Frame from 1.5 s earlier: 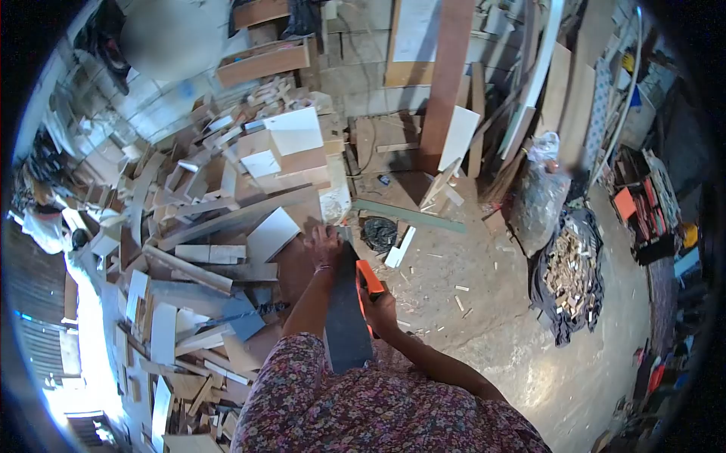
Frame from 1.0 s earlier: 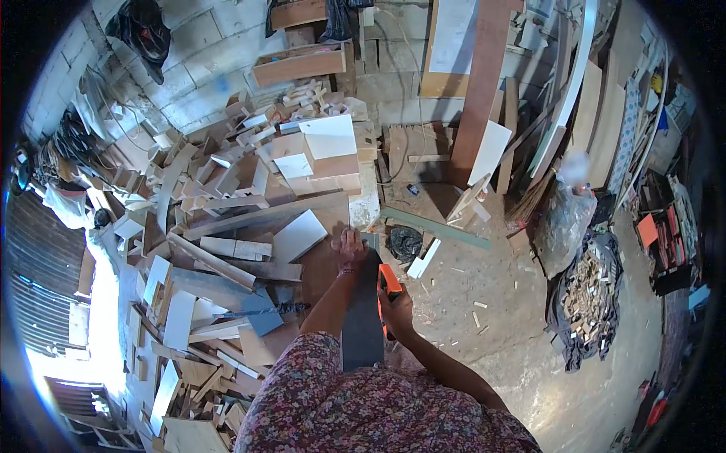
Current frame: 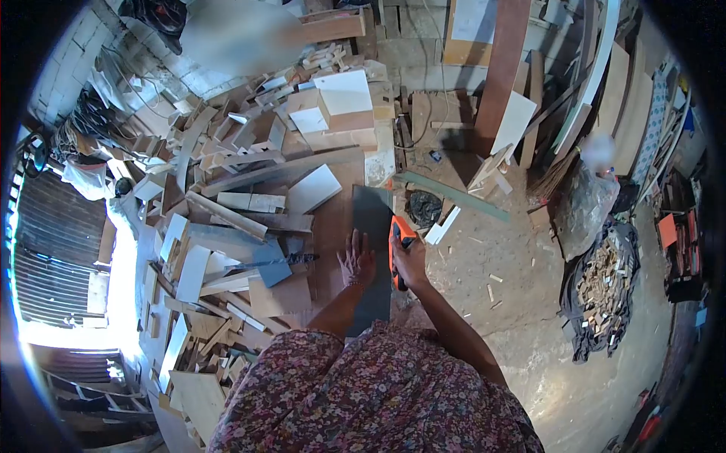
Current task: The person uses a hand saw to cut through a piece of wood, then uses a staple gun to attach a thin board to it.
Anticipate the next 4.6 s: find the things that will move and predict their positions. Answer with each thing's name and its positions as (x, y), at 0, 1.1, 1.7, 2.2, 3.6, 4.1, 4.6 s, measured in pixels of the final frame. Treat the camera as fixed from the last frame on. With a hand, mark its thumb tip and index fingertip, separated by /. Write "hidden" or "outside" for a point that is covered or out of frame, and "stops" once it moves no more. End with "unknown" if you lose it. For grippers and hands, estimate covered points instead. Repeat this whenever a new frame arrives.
hand saw with orange handle: (398, 232) (395, 237) (395, 246) (400, 242) (384, 235) (383, 241) (382, 233)
left hand: (372, 253)/(364, 235) (373, 248)/(369, 229) (372, 248)/(365, 231) (379, 204)/(376, 189) (372, 199)/(359, 188) stops
right hand: (392, 235)/(396, 235) (391, 250)/(397, 245) (392, 259)/(399, 255) (398, 252)/(403, 248) (381, 257)/(389, 252) (382, 261)/(389, 256) (382, 247)/(387, 245)

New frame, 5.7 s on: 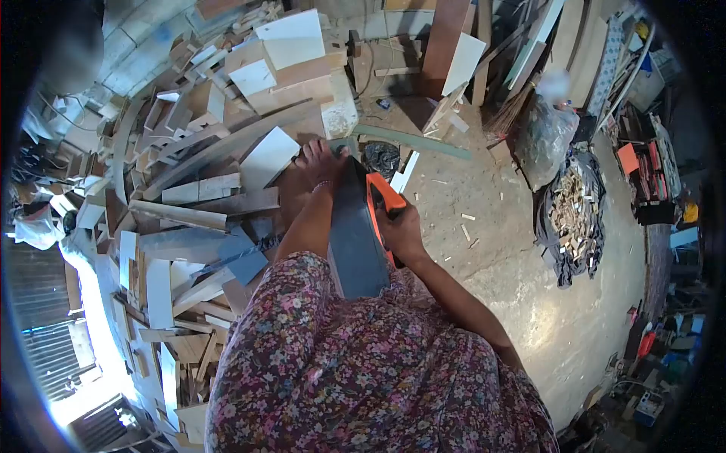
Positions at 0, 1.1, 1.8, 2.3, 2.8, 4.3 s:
hand saw with orange handle: (374, 190) (379, 200) (372, 191) (388, 220) stops
right hand: (380, 211)/(384, 205) (385, 228)/(390, 221) (376, 214)/(381, 208) (392, 249)/(397, 242) (387, 244)/(394, 236) (391, 240)/(393, 236)

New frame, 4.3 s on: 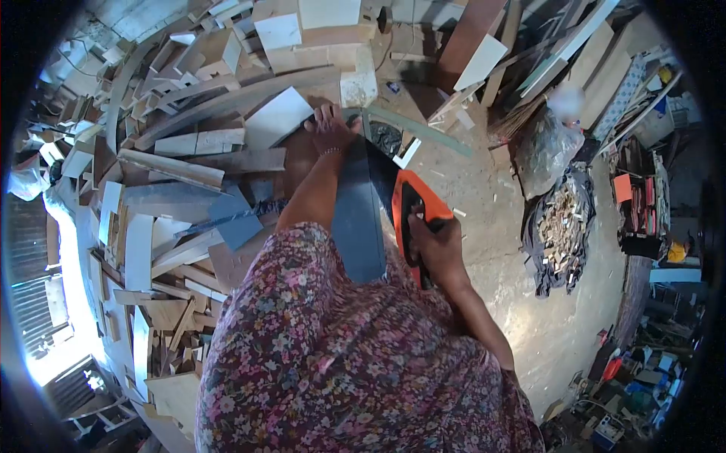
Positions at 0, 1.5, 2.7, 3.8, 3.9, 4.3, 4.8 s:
hand saw with orange handle: (406, 196) (391, 160) (392, 161) (391, 161) (392, 163) (393, 160) (399, 179)
left hand: (359, 123)/(336, 111) (354, 116)/(331, 107) (357, 116)/(344, 106) (360, 108)/(338, 107) (359, 106)/(337, 104) (359, 107)/(337, 106) (345, 106)/(337, 100)
right hand: (408, 220)/(410, 217) (389, 187)/(397, 181) (394, 172)/(404, 170) (392, 185)/(400, 182) (396, 183)/(404, 180) (396, 176)/(405, 172) (406, 206)/(414, 203)

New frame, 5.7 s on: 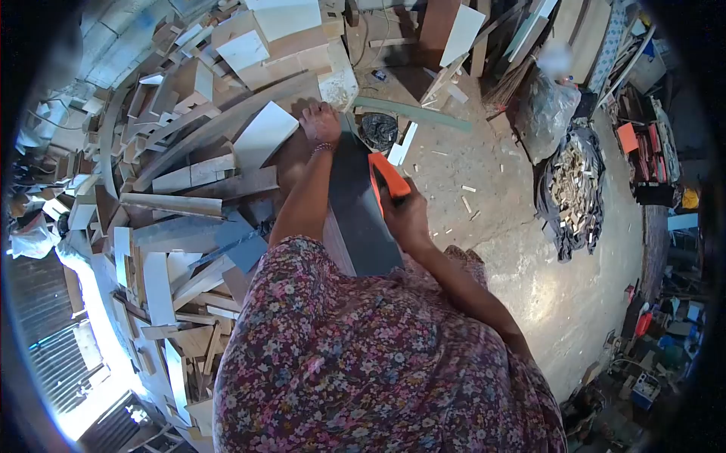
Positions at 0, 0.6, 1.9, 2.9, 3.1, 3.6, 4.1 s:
left hand: (334, 110)/(323, 107) (333, 109)/(321, 108) (338, 120)/(327, 114) (360, 201)/(349, 177) (360, 199)/(350, 175) (361, 199)/(349, 174) (362, 201)/(349, 185)
right hand: (386, 193)/(396, 188) (393, 190)/(400, 186) (386, 174)/(395, 174) (392, 185)/(395, 187) (389, 191)/(391, 191) (384, 184)/(388, 185) (390, 187)/(393, 190)

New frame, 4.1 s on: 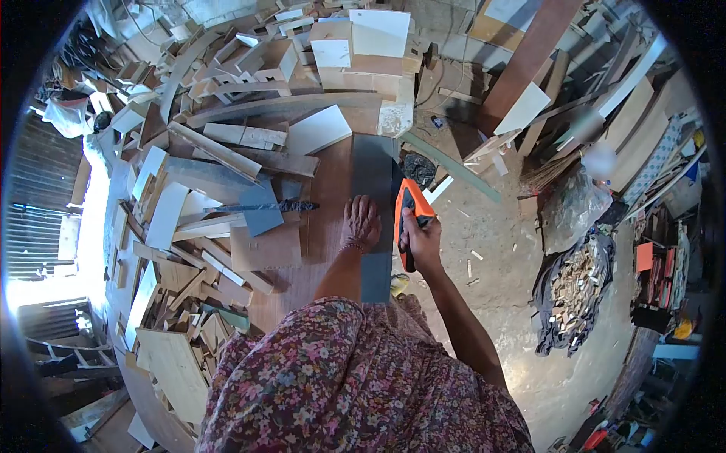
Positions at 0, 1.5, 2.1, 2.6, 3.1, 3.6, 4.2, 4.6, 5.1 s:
hand saw with orange handle: (406, 200) (413, 200) (411, 197) (414, 195) (403, 209) (402, 217) (402, 216) (403, 225) (399, 225)
left hand: (377, 219)/(373, 201) (377, 225)/(378, 201) (375, 214)/(376, 198) (380, 203)/(390, 181) (380, 210)/(383, 187) (381, 210)/(380, 188) (377, 211)/(380, 189) stops
right hand: (405, 212)/(407, 216) (408, 189)/(410, 195) (406, 191)/(409, 195) (408, 193)/(410, 199) (391, 230)/(399, 225) (390, 242)/(401, 237) (392, 236)/(401, 231) (399, 246)/(403, 244) (389, 247)/(399, 242)

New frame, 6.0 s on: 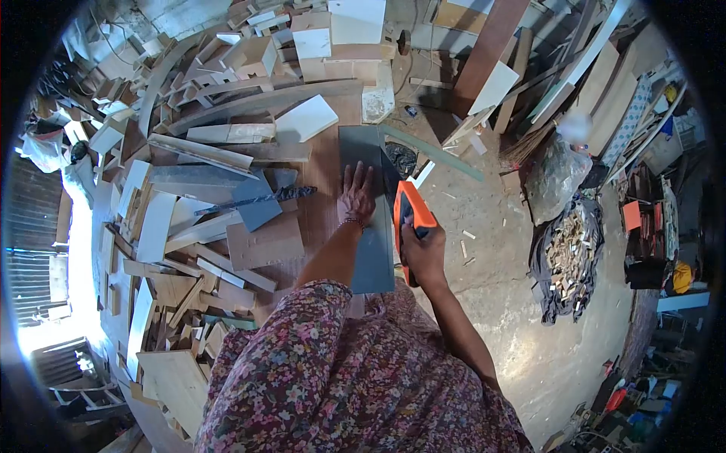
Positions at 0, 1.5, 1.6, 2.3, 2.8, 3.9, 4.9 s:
hand saw with orange handle: (405, 204) (394, 184) (393, 183) (392, 185) (414, 204) (412, 203) (418, 138)
long dark gray board: (368, 204) (365, 203) (365, 203) (366, 203) (363, 204) (368, 193) (375, 148)
left hand: (366, 191)/(370, 167) (367, 191)/(370, 167) (367, 191)/(370, 167) (370, 190)/(370, 166) (370, 189)/(367, 170) (375, 202)/(372, 179) (383, 158)/(384, 136)
right hand: (405, 226)/(410, 223) (390, 197)/(395, 193) (388, 202)/(393, 196) (385, 205)/(392, 199) (414, 235)/(421, 224) (401, 231)/(409, 221) (408, 159)/(416, 153)

